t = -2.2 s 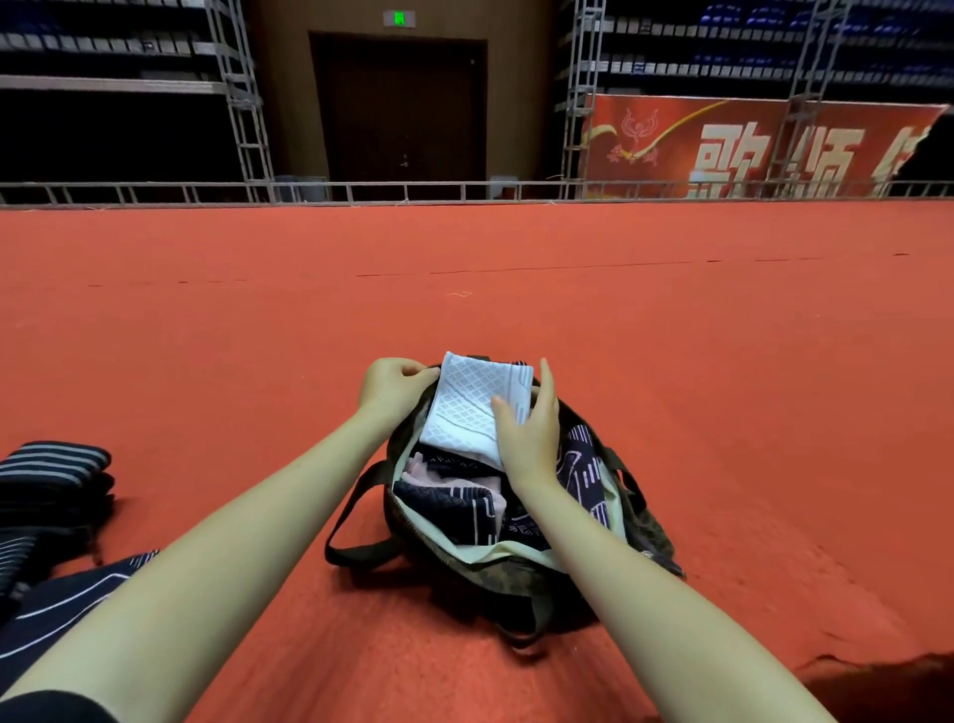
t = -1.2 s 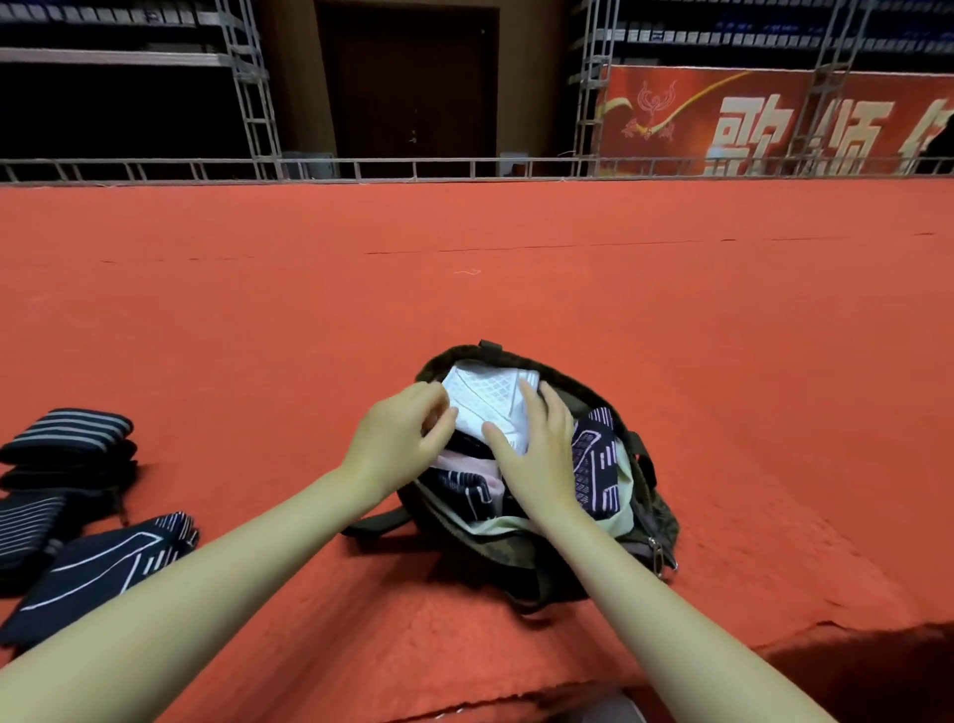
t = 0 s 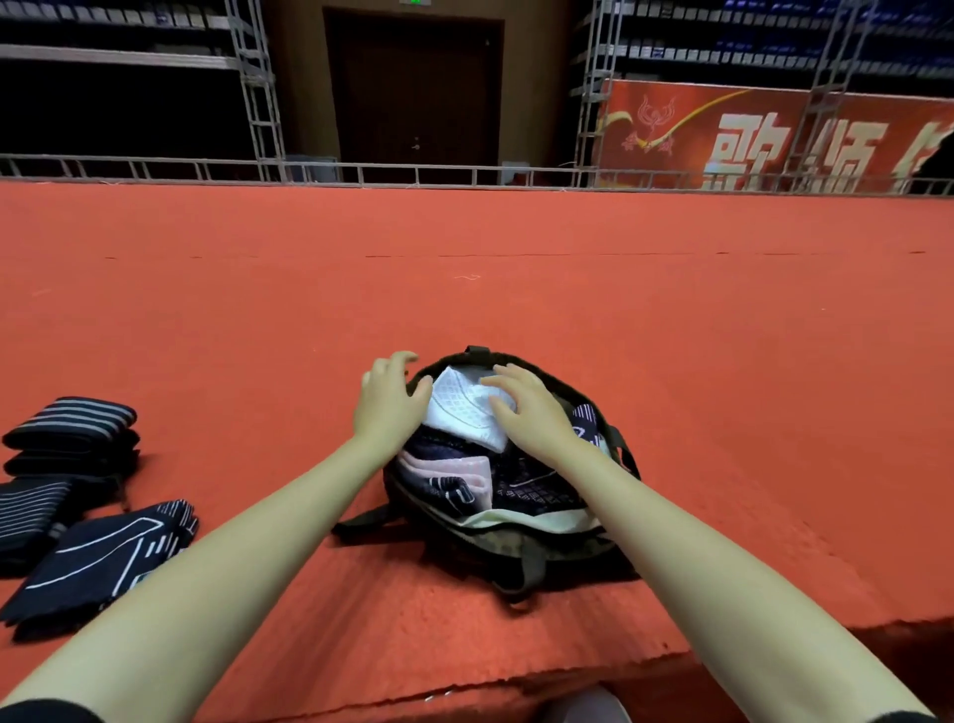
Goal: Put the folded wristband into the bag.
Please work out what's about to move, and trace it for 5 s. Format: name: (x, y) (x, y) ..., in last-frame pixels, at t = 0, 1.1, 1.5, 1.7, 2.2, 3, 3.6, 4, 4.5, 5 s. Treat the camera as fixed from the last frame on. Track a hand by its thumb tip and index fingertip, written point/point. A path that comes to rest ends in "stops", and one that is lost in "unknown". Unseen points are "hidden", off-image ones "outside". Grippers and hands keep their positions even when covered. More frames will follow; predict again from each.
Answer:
leopard-print tote bag: (510, 477) (510, 477) (510, 477) (510, 477) (510, 477) (510, 477) (510, 477) (521, 469) (530, 459) (530, 459)
folded black sleeve with white line pattern: (101, 566) (101, 566) (101, 566) (107, 567) (217, 462) (565, 449) (575, 449) (570, 454) (584, 449) (584, 449)
black pinstriped folded wristband: (30, 519) (30, 519) (30, 519) (30, 519) (30, 519) (30, 519) (30, 519) (30, 519) (30, 519) (52, 511)
left hand: (423, 379)/(415, 363) (351, 384)/(355, 369) (43, 471)/(59, 460) unknown
right hand: (492, 398)/(481, 381) (464, 410)/(453, 394) (144, 521)/(160, 512) (118, 564)/(165, 562) (205, 493)/(202, 497) (586, 428)/(604, 418) (616, 453)/(611, 451) (646, 447)/(637, 458) (513, 451)/(495, 427) (171, 521)/(168, 514)

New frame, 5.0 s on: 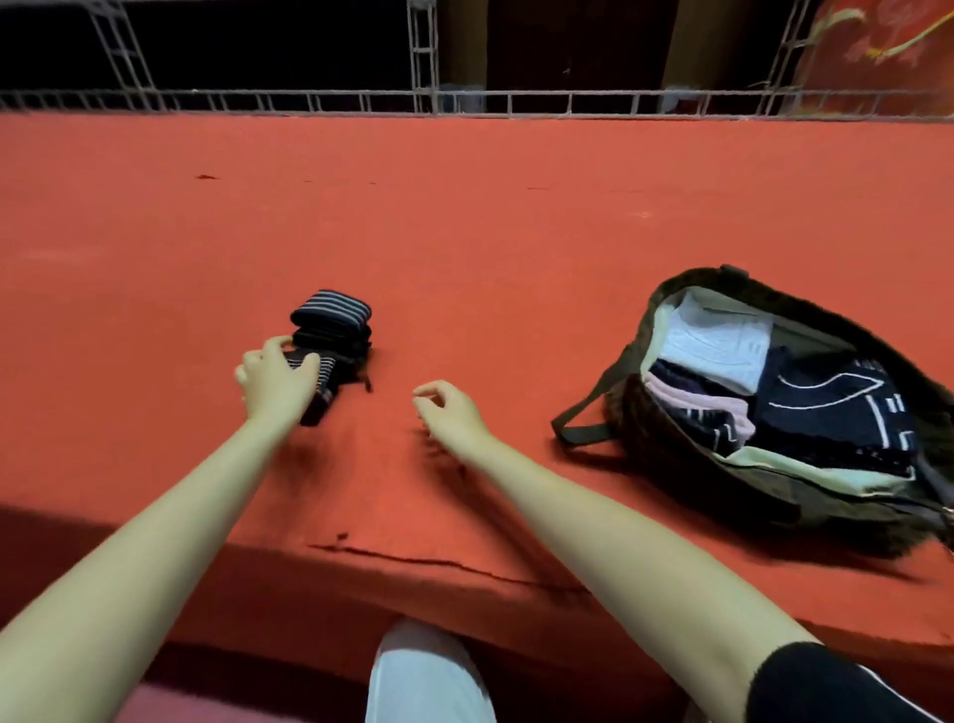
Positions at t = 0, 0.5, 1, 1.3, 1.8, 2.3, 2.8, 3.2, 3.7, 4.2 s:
leopard-print tote bag: (783, 414) (783, 414) (783, 414) (783, 414) (754, 421) stops
black pinstriped folded wristband: (309, 383) (302, 396) (393, 360) (601, 302) (689, 315) (689, 328) (718, 332) stops
black folded wristband with gray stripes: (331, 313) (331, 313) (331, 313) (331, 313) (331, 313) (331, 313) (331, 313) (331, 313) (342, 331) (464, 333)
black folded wristband with gray stripes: (340, 349) (340, 349) (340, 349) (340, 349) (340, 349) (340, 349) (340, 349) (340, 349) (337, 368) (463, 375)
left hand: (313, 355)/(291, 345) (298, 395)/(280, 392) (378, 353)/(384, 346) (530, 284)/(545, 306) (635, 317)/(633, 291) (649, 320)/(660, 298) (525, 313)/(522, 299) (325, 292)/(296, 278) (334, 325)/(336, 331) (452, 329)/(458, 336)
right hand: (419, 404)/(412, 398) (375, 376)/(380, 382) (390, 357)/(396, 354) (610, 301)/(613, 297) (706, 314)/(740, 318) (679, 333)/(692, 311) (621, 296)/(610, 291) (423, 344)/(418, 355) (366, 316)/(354, 339) (477, 321)/(475, 342)

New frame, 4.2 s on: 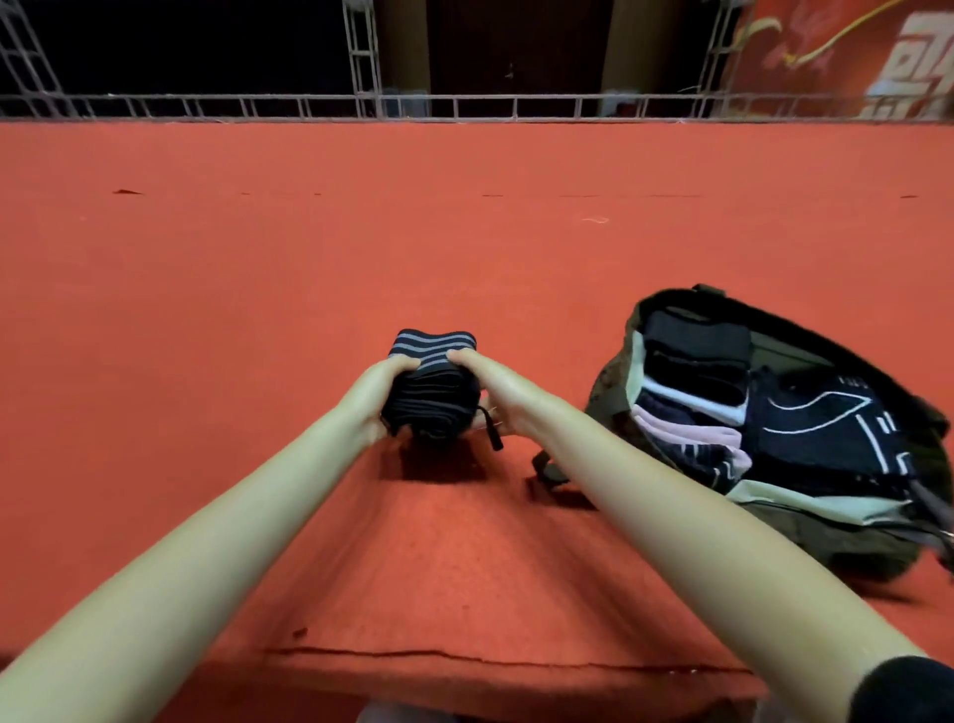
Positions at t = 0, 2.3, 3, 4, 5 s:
leopard-print tote bag: (768, 432) (768, 432) (768, 432) (716, 451) (736, 443)
black folded wristband with gray stripes: (432, 362) (720, 379) (920, 414) (785, 319) (788, 332)
black folded wristband with gray stripes: (435, 411) (842, 354) (833, 364) (865, 357) (865, 357)
left hand: (420, 365)/(427, 373) (652, 344)/(635, 305) (798, 366)/(753, 288) (649, 309)/(644, 326) (630, 308)/(661, 261)
right hand: (448, 355)/(447, 378) (863, 342)/(868, 342) (834, 360)/(895, 296) (703, 357)/(681, 300) (686, 349)/(663, 320)

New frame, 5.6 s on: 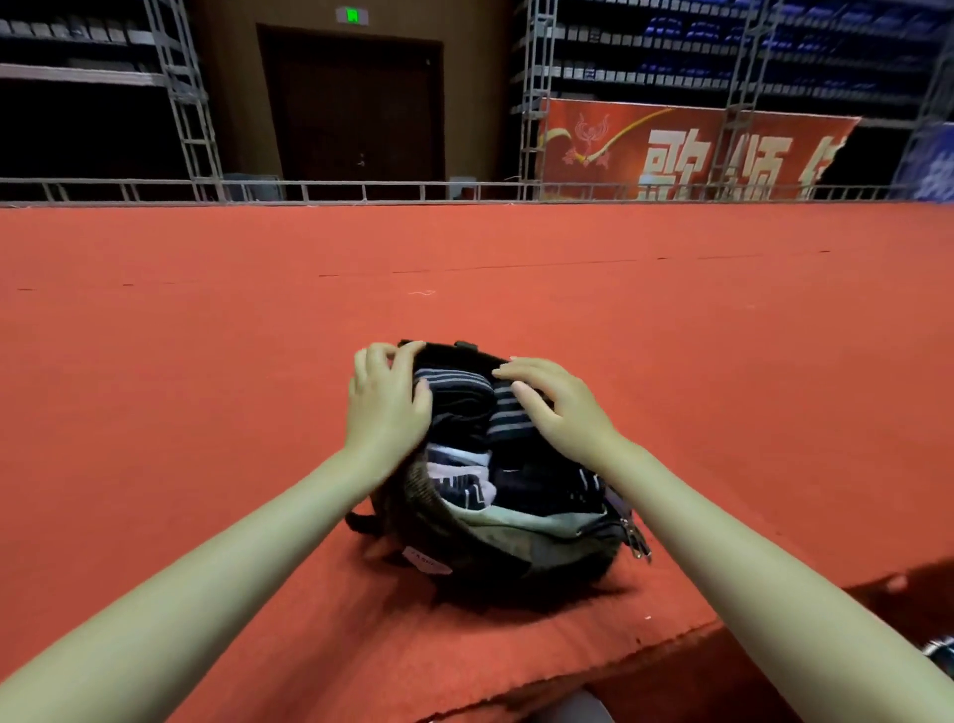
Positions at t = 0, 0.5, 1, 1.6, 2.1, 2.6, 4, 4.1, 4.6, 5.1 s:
leopard-print tote bag: (499, 484) (480, 477) (493, 474) (488, 470) (464, 471) (503, 457) (471, 488) (476, 487) (476, 483) (483, 489)
black folded wristband with gray stripes: (516, 414) (561, 450) stops
left hand: (417, 379)/(417, 348) (572, 462)/(577, 415) (534, 435)/(552, 408) (530, 472)/(533, 431) (448, 511)/(449, 502) (443, 397)/(442, 399) (668, 452)/(684, 417) (666, 447)/(685, 422) (684, 443)/(701, 424) (628, 411)/(674, 431)
right hand: (518, 384)/(497, 376) (603, 522)/(605, 542) (640, 386)/(621, 376) (618, 356)/(598, 351) (556, 517)/(533, 471) (581, 421)/(568, 424) (710, 428)/(680, 411) (710, 438)/(690, 421) (733, 448)/(715, 435) (671, 414)/(673, 417)

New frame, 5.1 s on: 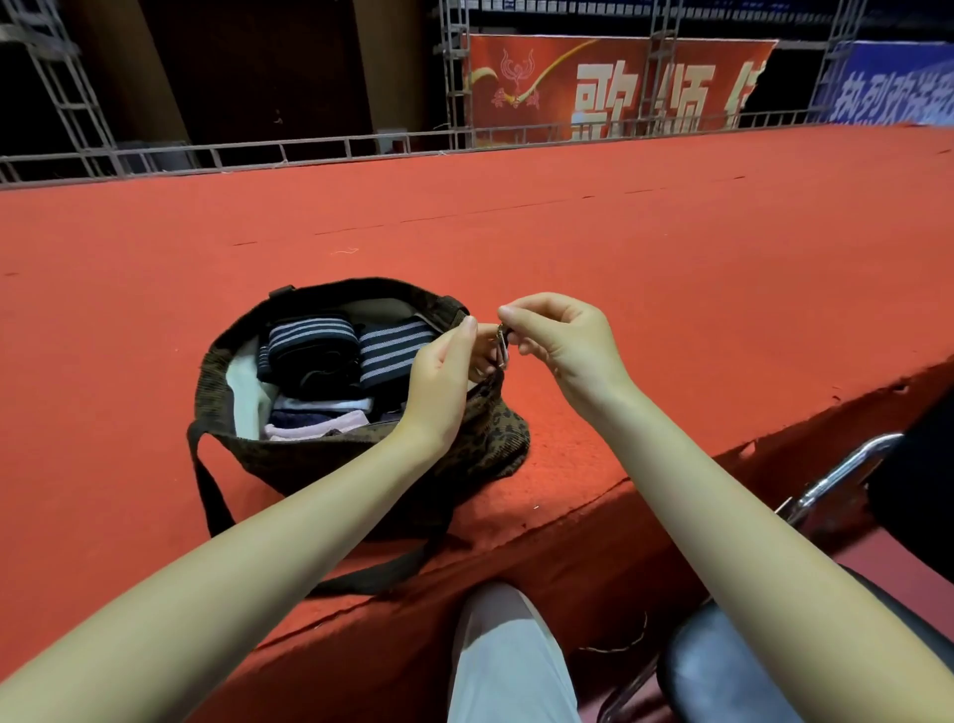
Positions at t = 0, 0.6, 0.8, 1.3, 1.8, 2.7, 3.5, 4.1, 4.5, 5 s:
leopard-print tote bag: (358, 410) (349, 415) (350, 416) (361, 419) (378, 409) (380, 411) (386, 408) (385, 412) (390, 409) (436, 390)
left hand: (469, 318)/(508, 330) (478, 331)/(483, 335) (490, 320)/(486, 342) (374, 321)/(362, 336) (327, 322)/(326, 333) (346, 338)/(330, 367) (211, 318)/(213, 331) (281, 351)/(226, 298) (304, 361)/(275, 326) (353, 296)/(327, 269)
right hand: (501, 315)/(503, 317) (516, 327)/(501, 318) (552, 326)/(531, 316) (562, 326)/(541, 307) (550, 320)/(523, 316) (371, 335)/(360, 295) (415, 344)/(403, 335) (428, 369)/(434, 316) (424, 352)/(426, 333) (480, 302)/(475, 295)

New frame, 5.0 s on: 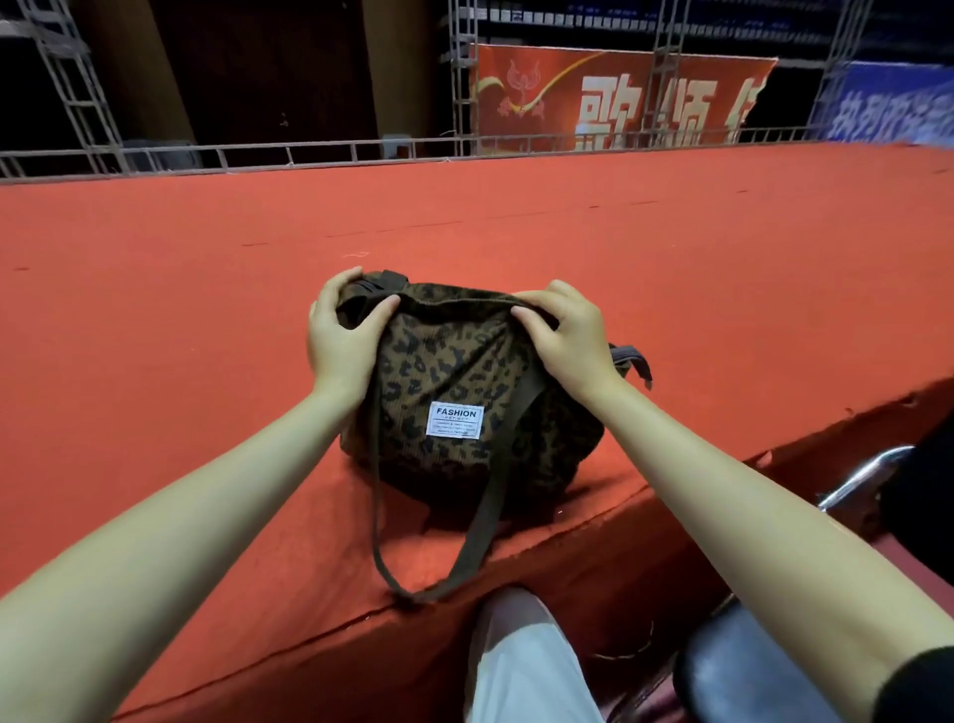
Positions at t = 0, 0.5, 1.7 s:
leopard-print tote bag: (471, 394) (720, 478) outside
left hand: (392, 299)/(366, 271) (655, 333)/(638, 323) (901, 565)/(883, 547)
right hand: (518, 307)/(511, 300) (828, 370)/(817, 359) outside

